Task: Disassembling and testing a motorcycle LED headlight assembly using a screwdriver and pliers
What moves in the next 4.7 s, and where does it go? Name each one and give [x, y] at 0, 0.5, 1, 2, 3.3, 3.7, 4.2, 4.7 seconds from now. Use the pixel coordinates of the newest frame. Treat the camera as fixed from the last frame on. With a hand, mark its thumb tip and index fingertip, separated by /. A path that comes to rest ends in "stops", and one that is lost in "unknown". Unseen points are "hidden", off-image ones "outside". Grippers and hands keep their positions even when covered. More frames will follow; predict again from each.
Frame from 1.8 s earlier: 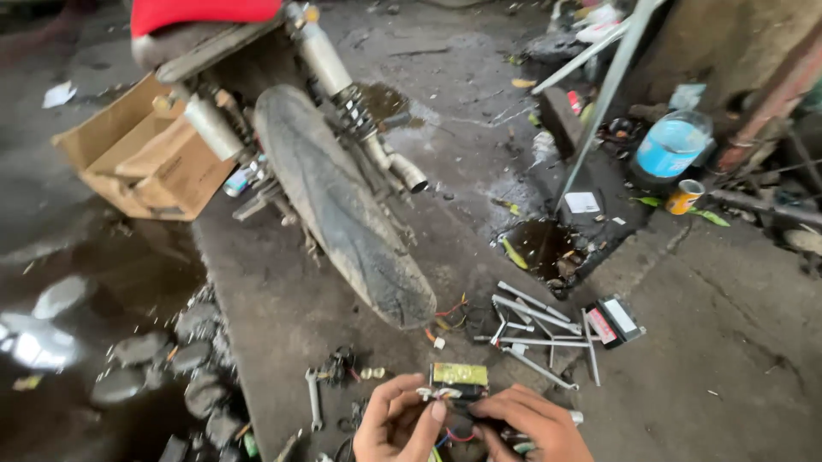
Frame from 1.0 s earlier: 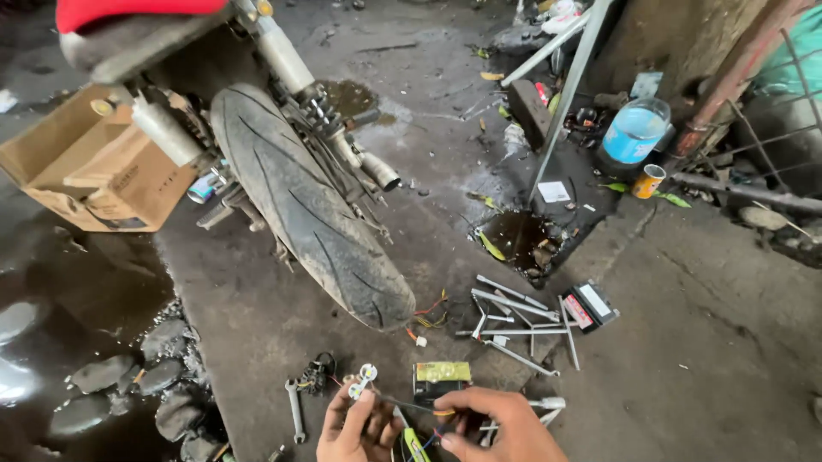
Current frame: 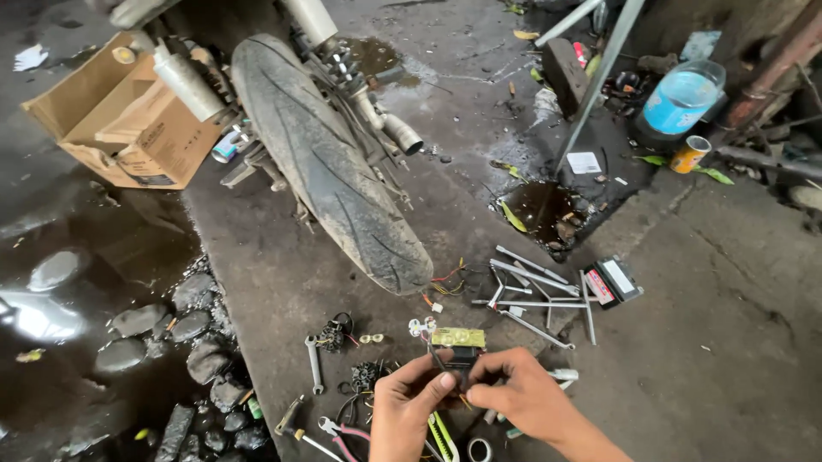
LED headlight assembly with wires: [424, 331] [431, 327] [419, 328] [387, 361] hidden [376, 343] [401, 347] [408, 345]
red-handled cutting pliers: [335, 432] [335, 432] [335, 432] [335, 432] hidden [466, 370] [456, 374] [456, 366]
left hand: [453, 377]/[451, 354] [448, 377]/[451, 349] [429, 370]/[432, 348] [416, 367]/[411, 368] [345, 346]/[344, 344] [370, 354]/[381, 332] [398, 356]/[401, 333] [410, 356]/[407, 333]
right hand: [472, 394]/[471, 398] [462, 388]/[470, 399] [444, 370]/[450, 372] [476, 419]/[469, 405] [370, 392]/[380, 399] [487, 392]/[451, 355] [489, 409]/[473, 374] [494, 411]/[476, 375]

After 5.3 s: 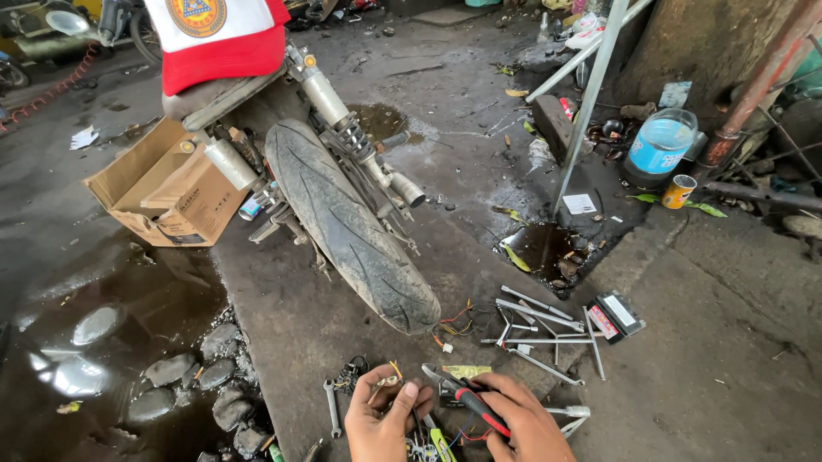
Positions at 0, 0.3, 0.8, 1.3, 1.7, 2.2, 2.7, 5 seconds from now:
LED headlight assembly with wires: [419, 444] [419, 447] [422, 449] [425, 449] [417, 453] [408, 398] [429, 409] [410, 388]
left hand: [411, 385]/[396, 373] [413, 385]/[401, 373] [420, 388]/[406, 371] [422, 388]/[407, 373] [413, 389]/[408, 385] [415, 404]/[407, 394] [431, 415]/[433, 403] [437, 400]/[435, 406]
right hand: [499, 431]/[468, 395] [495, 431]/[465, 396] [496, 429]/[465, 395] [486, 435]/[460, 405] [472, 459]/[477, 456] [427, 457]/outside [438, 400]/[440, 412] unknown

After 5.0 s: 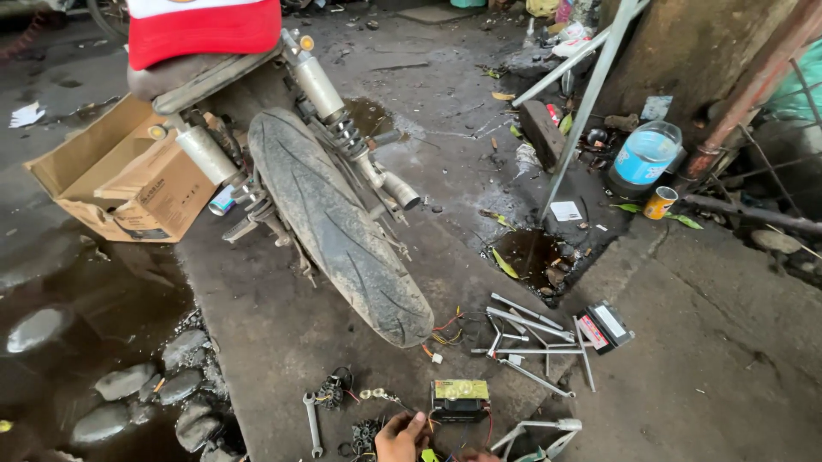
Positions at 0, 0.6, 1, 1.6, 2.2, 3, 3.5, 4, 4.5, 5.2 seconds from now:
LED headlight assembly with wires: [392, 399] [390, 401] [390, 401] [391, 399] [392, 397] [393, 397] [390, 395] [400, 391] [407, 387] [407, 385]
left hand: [420, 412]/[418, 418] [418, 410]/[417, 411] [419, 410]/[417, 415] [422, 411]/[421, 411] [421, 413]/[419, 414] [424, 415]/[421, 415] [413, 405]/[410, 406] [415, 409]/[418, 403] stops

